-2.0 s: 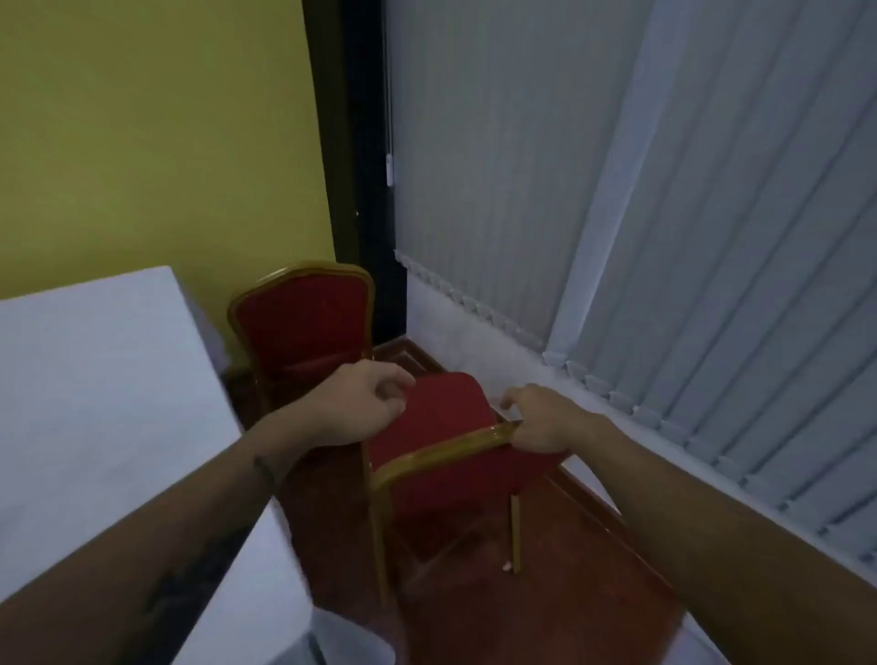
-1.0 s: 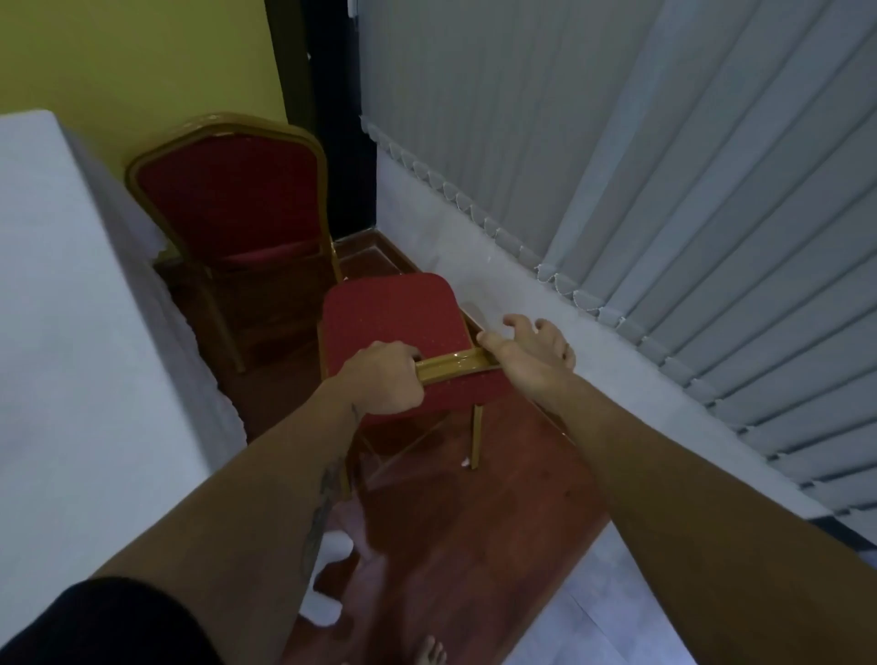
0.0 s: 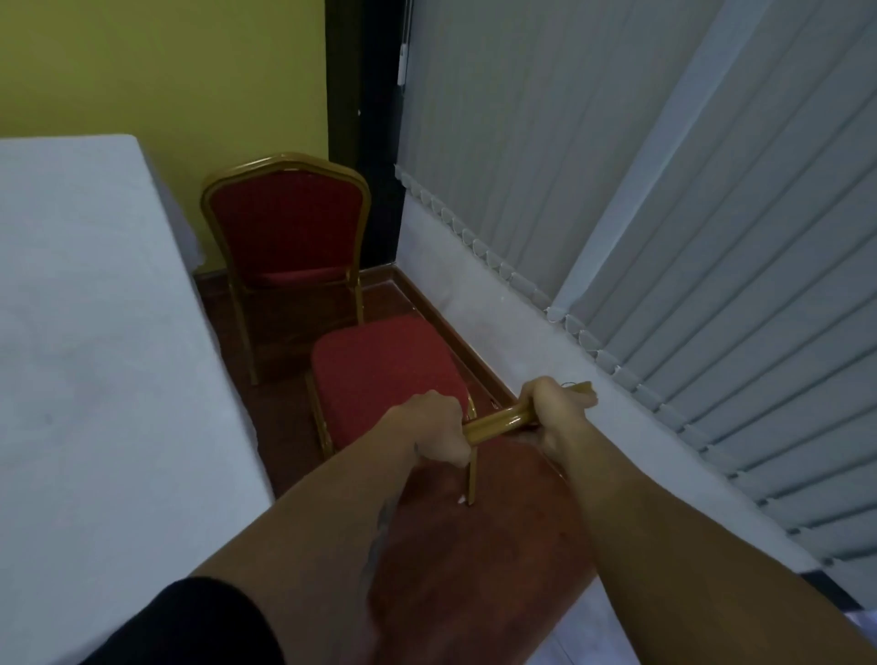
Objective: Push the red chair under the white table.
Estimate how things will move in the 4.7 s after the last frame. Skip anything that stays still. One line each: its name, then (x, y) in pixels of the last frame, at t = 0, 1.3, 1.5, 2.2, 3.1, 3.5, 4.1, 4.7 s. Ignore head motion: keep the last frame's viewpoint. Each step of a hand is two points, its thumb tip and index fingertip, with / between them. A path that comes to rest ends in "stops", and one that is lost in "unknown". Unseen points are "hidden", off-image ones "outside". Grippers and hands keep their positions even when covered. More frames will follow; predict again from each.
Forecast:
red chair with gold frame: (411, 400) (477, 381) (456, 377) (492, 366) (454, 355) (425, 334) (411, 301) (384, 296)
left hand: (465, 459)/(455, 446) (482, 420)/(450, 409) (457, 429)/(426, 420) (513, 396)/(489, 398) (509, 340)/(487, 356) (476, 319)/(451, 333) (449, 297)/(433, 306) (425, 288)/(411, 298)
right hand: (523, 405)/(565, 392) (532, 315)/(522, 317) (488, 333)/(492, 332) (501, 319)/(501, 320) (471, 282)/(451, 273) (434, 261)/(413, 255) (403, 232)/(385, 231) (375, 224)/(361, 212)

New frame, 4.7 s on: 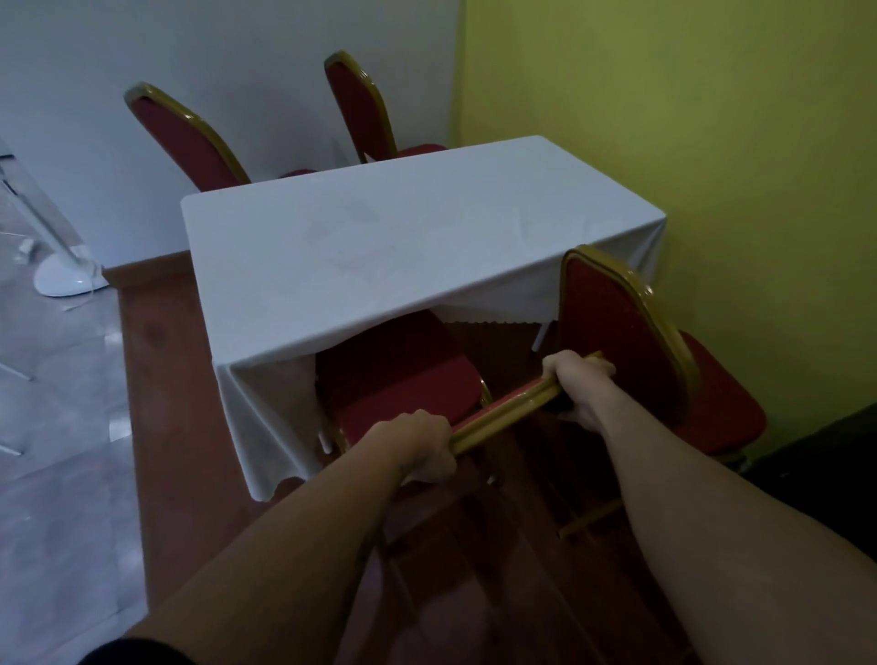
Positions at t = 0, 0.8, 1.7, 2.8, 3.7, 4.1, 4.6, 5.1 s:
red chair with gold frame: (422, 409) (424, 419) (422, 385) stops
red chair with gold frame: (644, 377) (644, 377) (633, 392) (637, 401) (636, 391) (633, 385) (645, 382) (624, 370)
left hand: (444, 464)/(441, 454) (461, 391)/(454, 362) (622, 293)/(617, 294) (635, 370)/(642, 366) (643, 382)/(642, 378) (662, 403)/(651, 394) (697, 419)/(695, 410) (721, 422)/(710, 414)
right hand: (544, 379)/(574, 366) (558, 344)/(588, 356) (656, 353)/(648, 332) (786, 447)/(774, 427) (753, 388)/(757, 397) (787, 393)/(787, 397) (825, 391)/(828, 393) (804, 352)/(814, 355)

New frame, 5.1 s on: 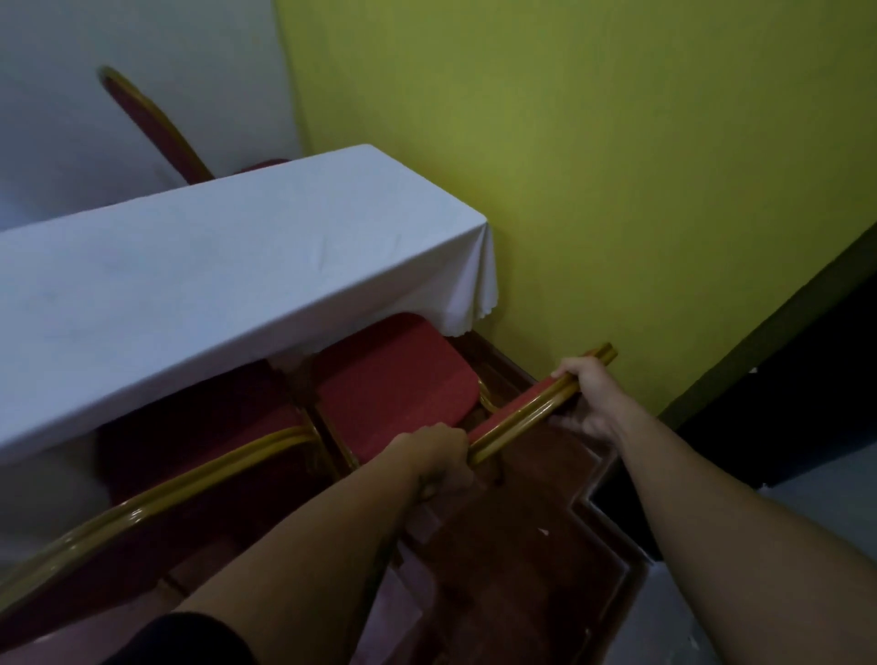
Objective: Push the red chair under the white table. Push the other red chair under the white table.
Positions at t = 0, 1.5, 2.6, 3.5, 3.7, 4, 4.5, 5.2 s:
red chair with gold frame: (418, 409) (389, 354) (231, 237) stops
left hand: (467, 477)/(459, 468) (400, 364)/(405, 351) outside outside outside outside outside outside
right hand: (552, 377)/(555, 382) (462, 279)/(463, 285) (76, 360)/(85, 354) outside outside outside outside outside

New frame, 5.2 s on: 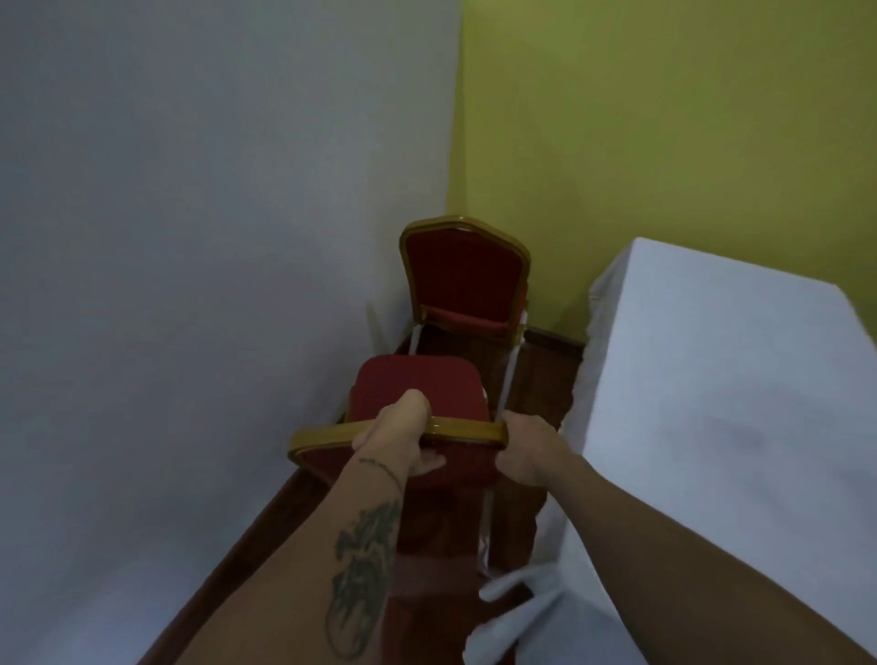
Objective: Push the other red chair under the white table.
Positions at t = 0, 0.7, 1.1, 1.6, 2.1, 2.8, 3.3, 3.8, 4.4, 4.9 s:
red chair with gold frame and white legs: (418, 439) (449, 450) (456, 437) (466, 436) (476, 462) (485, 457) (522, 462) (523, 448) stops
red chair with gold frame and white legs: (466, 302) (466, 302) (466, 302) (466, 302) (466, 302) (466, 302) (466, 302) (466, 302) (466, 302) (475, 281)
left hand: (426, 412)/(413, 417) (376, 409)/(349, 414) (379, 379)/(349, 381) (372, 342)/(365, 340) (389, 337)/(390, 330) (400, 326)/(402, 311) (460, 316)/(458, 301) (470, 313)/(456, 295) (435, 235)/(443, 236) (447, 223)/(459, 216)
right hand: (496, 456)/(498, 443) (425, 508)/(447, 492) (414, 473)/(434, 472) (356, 415)/(380, 417) (338, 406)/(370, 412) (358, 387)/(408, 361) (420, 374)/(462, 363) (420, 359)/(462, 353) (479, 254)/(501, 247) (483, 235)/(499, 224)

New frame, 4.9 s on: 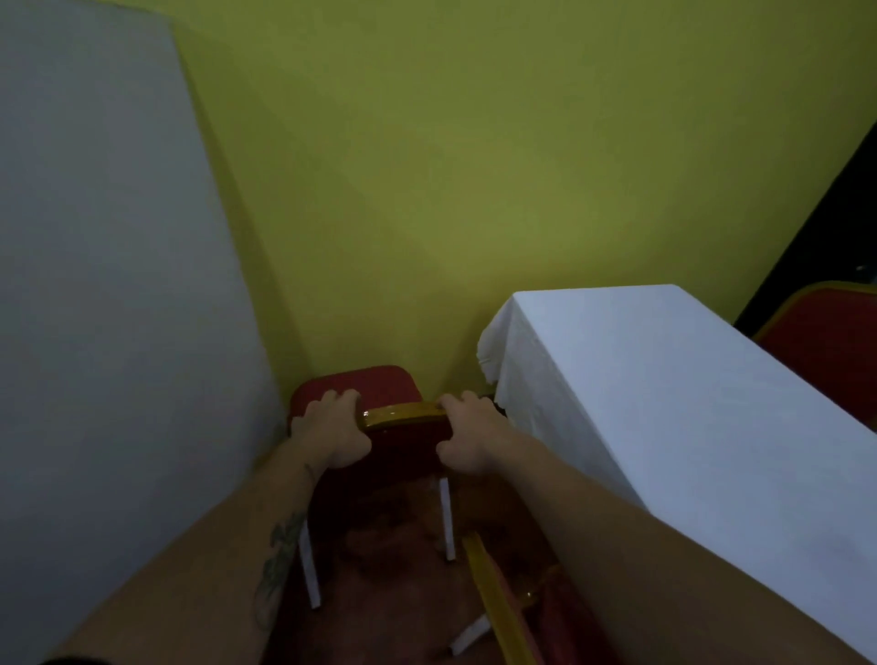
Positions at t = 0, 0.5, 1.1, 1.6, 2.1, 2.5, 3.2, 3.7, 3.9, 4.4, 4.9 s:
red chair with gold frame and white legs: (541, 617) (541, 617) (541, 617) (541, 617) (541, 617) (541, 617) (541, 617) (541, 617) (541, 617) (541, 617) (582, 621)
red chair with gold frame and white legs: (373, 432) (363, 440) (414, 434) (437, 437) (436, 458) (437, 480) (472, 456) (478, 441) (480, 444) (475, 454) (479, 457)
left hand: (357, 445)/(358, 404) (358, 439)/(371, 426) (337, 416)/(330, 407) (370, 372)/(355, 386) (341, 393)/(303, 389) (341, 394)/(314, 383) (393, 362)/(380, 359) (413, 335)/(399, 324) (420, 341)/(391, 307) (422, 389)/(386, 343) (423, 401)/(419, 411)
right hand: (439, 448)/(440, 403) (412, 438)/(423, 403) (415, 462)/(415, 415) (423, 465)/(427, 422) (361, 479)/(374, 446) (335, 484)/(356, 452) (380, 425)/(397, 407) (399, 392)/(416, 384) (399, 389)/(417, 383) (452, 535)/(463, 521) (461, 550)/(472, 538)

